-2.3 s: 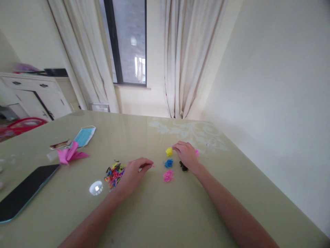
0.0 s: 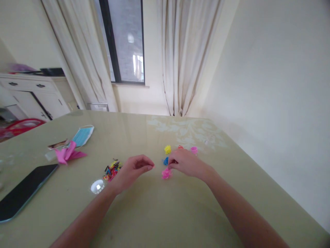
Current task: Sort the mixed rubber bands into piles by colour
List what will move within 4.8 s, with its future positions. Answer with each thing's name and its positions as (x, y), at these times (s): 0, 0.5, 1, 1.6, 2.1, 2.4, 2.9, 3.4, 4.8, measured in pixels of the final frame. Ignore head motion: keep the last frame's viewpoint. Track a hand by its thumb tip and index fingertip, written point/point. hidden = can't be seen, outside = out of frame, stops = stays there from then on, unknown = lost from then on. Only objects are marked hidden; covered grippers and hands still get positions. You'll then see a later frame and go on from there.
pink rubber band: (154, 167) (159, 161) (175, 152) (167, 167) hidden hidden hidden hidden hidden
black rubber band: hidden hidden hidden hidden (152, 165) (153, 166) (169, 150) (178, 155) hidden
left hand: (153, 167)/(153, 166) (152, 170)/(151, 168) (136, 174)/(134, 176) (143, 162)/(140, 163) (151, 163)/(150, 163) (153, 165)/(151, 166) (138, 173)/(138, 172) (137, 179)/(138, 178) (150, 166)/(149, 163)
right hand: (169, 166)/(169, 170) (161, 161)/(162, 163) (179, 146)/(178, 150) (168, 164)/(169, 166) (162, 169)/(162, 169) (154, 171)/(155, 168) (173, 151)/(172, 153) (182, 154)/(182, 157) (163, 164)/(163, 168)

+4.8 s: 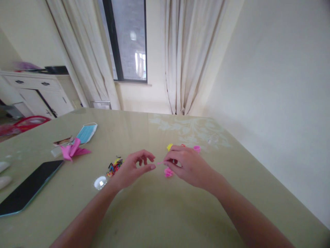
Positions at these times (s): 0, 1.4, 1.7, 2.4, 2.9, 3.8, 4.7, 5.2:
pink rubber band: (162, 163) (168, 170) (168, 172) hidden hidden hidden hidden hidden
yellow rubber band: hidden hidden hidden (156, 163) (156, 161) (167, 141) (171, 145) hidden
left hand: (153, 164)/(151, 161) (139, 162)/(143, 164) (135, 160)/(139, 162) (156, 161)/(153, 162) (155, 160)/(153, 160) (137, 166)/(143, 167) (145, 162)/(148, 165) (150, 157)/(150, 156)
right hand: (166, 162)/(166, 166) (171, 168)/(174, 174) (173, 169)/(175, 173) (159, 164)/(161, 168) (160, 161)/(160, 162) (171, 140)/(170, 141) (173, 143)/(172, 143) (157, 158)/(158, 154)

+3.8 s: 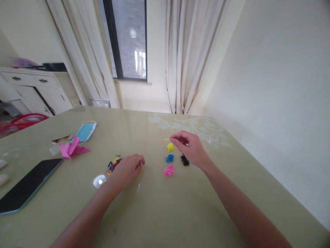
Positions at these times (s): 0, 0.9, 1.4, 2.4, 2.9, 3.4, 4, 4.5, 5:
red rubber band: hidden hidden (151, 157) (170, 146) (178, 137) (184, 145) hidden hidden hidden
pink rubber band: hidden hidden hidden hidden hidden hidden (164, 165) (182, 157) (179, 158)
left hand: (137, 165)/(143, 166) (145, 161)/(148, 163) (150, 156)/(150, 155) (151, 166)/(153, 168) (149, 165)/(151, 168) (147, 161)/(151, 163) (162, 165)/(161, 165) (140, 163)/(139, 163) (139, 164)/(139, 167)
right hand: (171, 139)/(170, 140) (173, 142)/(172, 142) (157, 157)/(158, 153) (173, 145)/(172, 150) (182, 138)/(182, 140) (187, 144)/(185, 147) (164, 166)/(163, 165) (186, 158)/(184, 159) (184, 159)/(182, 162)

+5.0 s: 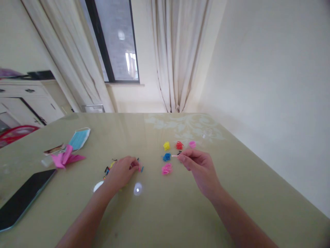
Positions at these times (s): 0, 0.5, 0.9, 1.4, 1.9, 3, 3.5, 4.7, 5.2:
pink rubber band: (174, 156) (165, 168) hidden hidden hidden hidden hidden hidden hidden
pink rubber band: (139, 168) (139, 168) (153, 165) (159, 172) (176, 161) (165, 173) hidden hidden hidden
blue rubber band: (142, 169) (142, 169) hidden hidden hidden (147, 163) (160, 170) (170, 155) (168, 157)
left hand: (137, 166)/(137, 169) (137, 159)/(138, 161) (154, 166)/(153, 164) (159, 174)/(158, 171) (145, 167)/(143, 166) (145, 161)/(147, 161) (158, 167)/(158, 170) (143, 163)/(147, 165) (144, 160)/(147, 159)
right hand: (178, 156)/(177, 159) (167, 166)/(166, 168) (161, 171)/(161, 166) (162, 172)/(160, 173) (181, 158)/(183, 161) (168, 175)/(169, 179) (163, 173)/(162, 169) (173, 155)/(172, 158) (170, 158)/(171, 161)

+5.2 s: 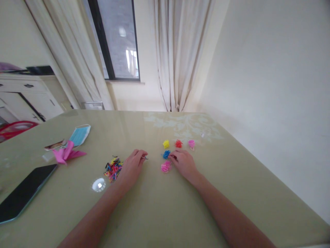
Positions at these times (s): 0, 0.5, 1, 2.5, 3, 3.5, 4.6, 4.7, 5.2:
blue rubber band: hidden hidden hidden (169, 154) (179, 150) (167, 153) hidden hidden hidden
black rubber band: (146, 158) (143, 159) (143, 155) hidden (150, 160) (151, 158) (183, 145) (185, 145) (192, 143)
left hand: (144, 157)/(147, 157) (141, 158)/(145, 156) (141, 154)/(144, 153) (154, 158)/(155, 159) (148, 161)/(151, 162) (150, 158)/(151, 159) (137, 161)/(137, 160) (136, 160)/(136, 163) (139, 165)/(137, 168)
right hand: (169, 156)/(170, 159) (169, 157)/(169, 160) (167, 159)/(167, 161) (172, 155)/(171, 155) (181, 152)/(180, 151) (169, 151)/(166, 153) (185, 144)/(185, 146) (189, 144)/(188, 146) (196, 142)/(196, 145)

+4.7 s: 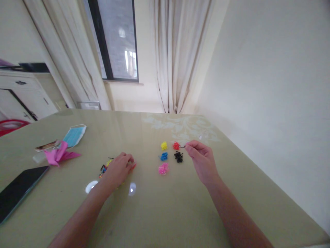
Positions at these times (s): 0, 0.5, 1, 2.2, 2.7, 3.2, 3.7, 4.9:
black rubber band: (183, 147) (189, 145) (181, 153) hidden hidden hidden hidden hidden
pink rubber band: hidden (137, 168) (138, 169) (166, 161) (178, 153) (167, 165) (163, 171) hidden
pink rubber band: hidden hidden hidden hidden hidden hidden (151, 164) (179, 156)
left hand: (132, 162)/(132, 165) (136, 167)/(134, 170) (132, 169)/(132, 170) (149, 164)/(151, 165) (139, 166)/(139, 169) (140, 159)/(137, 163) (151, 164)/(150, 164) (141, 166)/(142, 166)
right hand: (186, 146)/(186, 148) (194, 145)/(193, 148) (180, 153)/(180, 156) (169, 160)/(169, 162) (183, 151)/(182, 157) (168, 163)/(170, 167) (163, 174)/(167, 179) (181, 152)/(179, 157)

